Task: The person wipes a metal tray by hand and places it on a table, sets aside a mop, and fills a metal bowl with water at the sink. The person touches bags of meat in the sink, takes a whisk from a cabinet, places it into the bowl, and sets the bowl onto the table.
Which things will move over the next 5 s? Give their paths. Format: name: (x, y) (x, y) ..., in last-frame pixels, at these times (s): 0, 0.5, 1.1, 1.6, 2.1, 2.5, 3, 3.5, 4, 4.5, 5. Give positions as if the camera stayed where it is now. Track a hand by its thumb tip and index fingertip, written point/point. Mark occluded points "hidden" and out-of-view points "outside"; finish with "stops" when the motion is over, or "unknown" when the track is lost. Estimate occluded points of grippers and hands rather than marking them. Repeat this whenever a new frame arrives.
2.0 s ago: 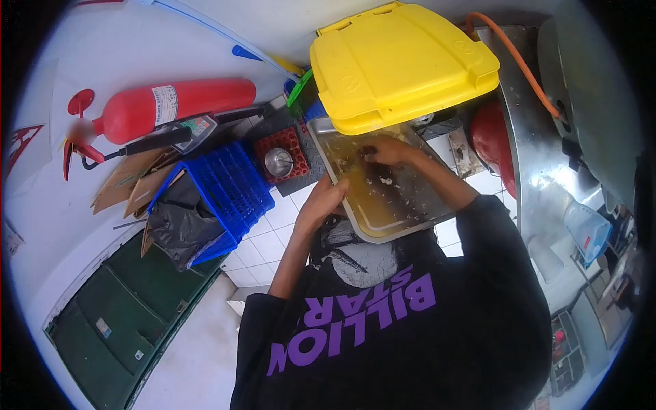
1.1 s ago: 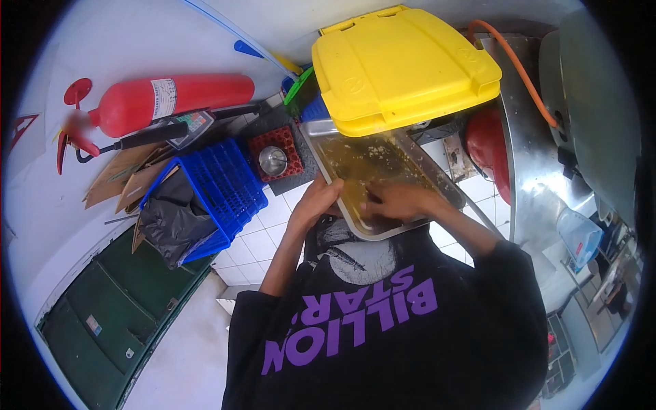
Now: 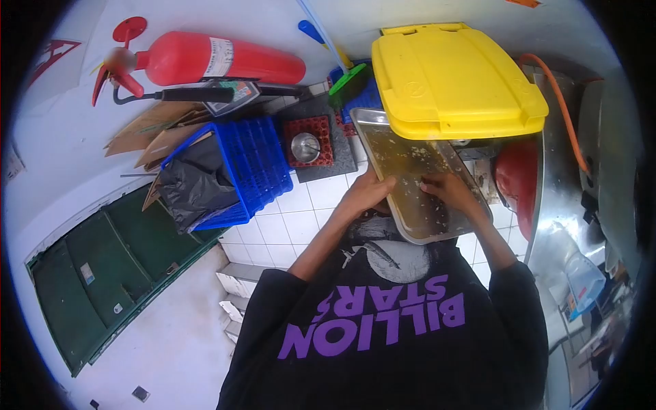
left hand: (392, 178)/(390, 166) (391, 181)/(389, 166) (389, 183)/(386, 166) (389, 187)/(382, 172) (391, 186)/(383, 173) (392, 188)/(386, 174) (395, 190)/(388, 177) (393, 194)/(386, 179) (388, 190)/(383, 175) stops
right hand: (425, 187)/(425, 176) (422, 189)/(423, 182) (440, 162)/(443, 141) (429, 139)/(435, 123) (432, 137)/(436, 123) (432, 149)/(441, 135) (431, 139)/(451, 133) (436, 150)/(447, 131) (440, 164)/(449, 144) (447, 187)/(450, 149) (443, 181)/(455, 151)

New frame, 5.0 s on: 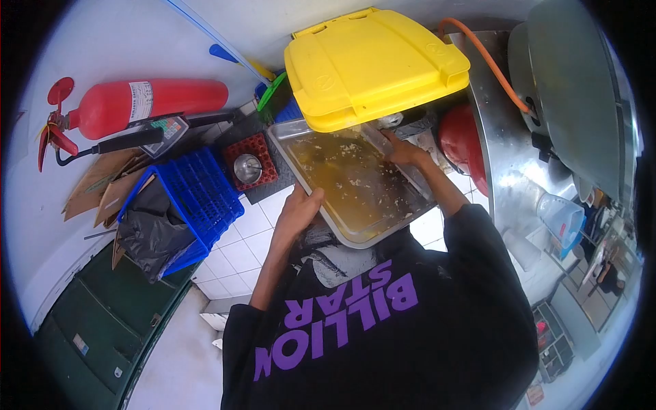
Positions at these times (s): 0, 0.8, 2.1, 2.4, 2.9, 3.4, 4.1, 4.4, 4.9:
rectangular metal tray: (350, 179) (349, 178) (343, 181) (351, 176) (358, 168) (359, 176) (382, 273) (407, 293) (467, 325)
left hand: (318, 189)/(311, 177) (320, 188)/(312, 173) (329, 191)/(321, 182) (324, 188)/(319, 176) (324, 171)/(321, 165) (322, 181)/(325, 176) (358, 251)/(365, 243) (396, 269)/(409, 261) (462, 309)/(471, 302)
right hand: (381, 166)/(387, 133) (385, 144)/(392, 142) (358, 131)/(356, 121) (378, 127)/(378, 116) (396, 158)/(395, 152) (401, 174)/(400, 170) (406, 305)/(405, 299) (400, 327)/(405, 320) (438, 352)/(443, 350)

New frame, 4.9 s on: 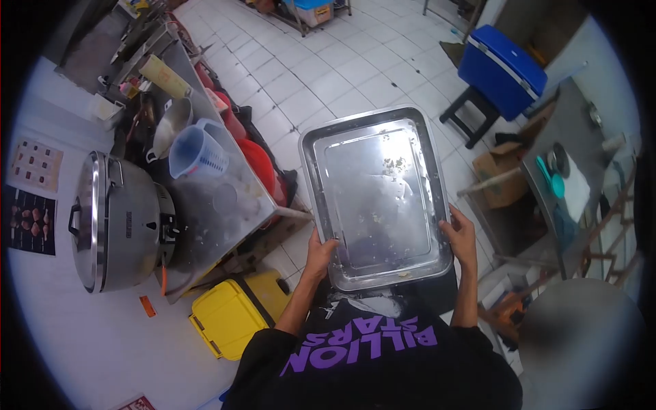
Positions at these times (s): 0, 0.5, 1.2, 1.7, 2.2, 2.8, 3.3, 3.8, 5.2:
rectangular metal tray: (376, 200) (379, 96) (422, 18) outside outside outside outside outside outside
left hand: (336, 243)/(332, 222) (346, 129)/(340, 122) (392, 23)/(392, 23) outside outside outside outside outside outside
right hand: (442, 223)/(444, 205) (437, 110)/(438, 99) (458, 35)/(461, 33) outside outside outside outside outside outside

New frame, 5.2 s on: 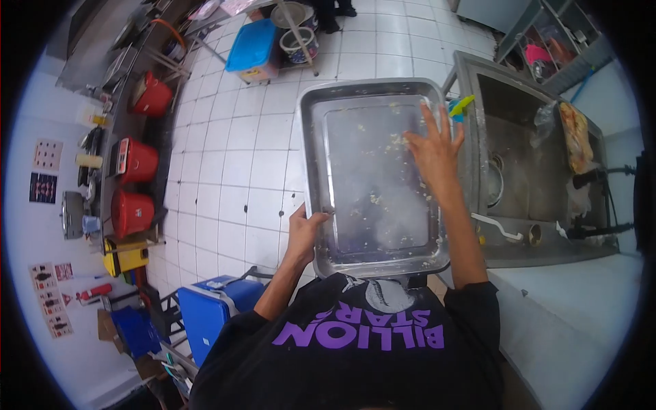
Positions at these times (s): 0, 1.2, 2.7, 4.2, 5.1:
rectangular metal tray: (376, 178) (376, 181) (317, 170) (154, 295) (192, 369)
left hand: (324, 216)/(324, 206) (323, 218)/(327, 207) (280, 223)/(280, 212) (155, 301)/(160, 305) (162, 354)/(175, 358)
right hand: (414, 144)/(410, 136) (434, 140)/(436, 138) (406, 196)/(395, 187) (175, 176)/(177, 175) (162, 352)/(168, 353)

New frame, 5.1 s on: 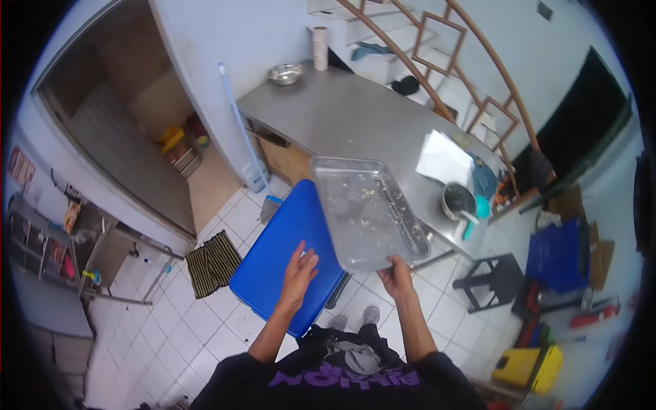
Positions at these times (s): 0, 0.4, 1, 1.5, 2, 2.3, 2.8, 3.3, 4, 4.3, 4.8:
rectangular metal tray: (367, 213) (370, 152) (373, 121) stops
blue-handled string mop: (246, 143) (246, 143) (246, 143) (246, 143) (246, 143) (246, 143) (246, 143) (253, 128) (223, 117) (186, 114) (160, 145)
left hand: (314, 259)/(305, 246) (341, 332)/(344, 331) (353, 361)/(354, 363) (314, 399)/(317, 397) outside (206, 381)/(206, 379) (170, 323)/(172, 323) (92, 207)/(90, 215) (86, 192)/(88, 199) (90, 198)/(89, 203) (128, 148)/(123, 151)
right hand: (390, 257)/(385, 252) (377, 170)/(375, 172) (339, 155)/(334, 155) (273, 384)/(260, 377) (235, 383)/(231, 376) (198, 333)/(198, 328) (167, 224)/(171, 221) (226, 93)/(240, 89) (184, 84)/(185, 88) (150, 81)/(151, 85) (101, 135)/(104, 136)

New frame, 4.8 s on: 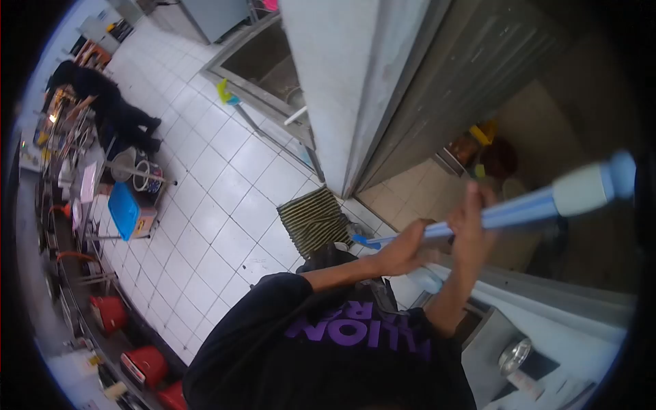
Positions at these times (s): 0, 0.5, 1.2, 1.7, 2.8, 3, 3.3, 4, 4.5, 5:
blue-handled string mop: (456, 225) (251, 139) (271, 132) (262, 129) (262, 129) (262, 129) (262, 129) (258, 113) (305, 132) (335, 156)
round steel bowl: (515, 356) (515, 356) (515, 356) (515, 356) (440, 314) (377, 276) (265, 251) (204, 279) (176, 241) (150, 202)
left hand: (433, 248)/(431, 218) (243, 137)/(264, 145) (294, 104)/(280, 100) (310, 152)/(285, 139) (378, 280)/(373, 274) (338, 272)/(346, 270) (239, 269)/(250, 262) (200, 303)/(205, 298) (168, 263)/(176, 257) (139, 222)/(148, 217)
right hand: (472, 185)/(469, 187) (403, 246)/(426, 225) (453, 304)/(463, 299) (494, 351)/(494, 351) (423, 339)/(418, 338) (392, 304)/(390, 304) (302, 262)/(304, 258) (206, 59)/(207, 52) (240, 68)/(237, 51) (286, 103)/(291, 81)

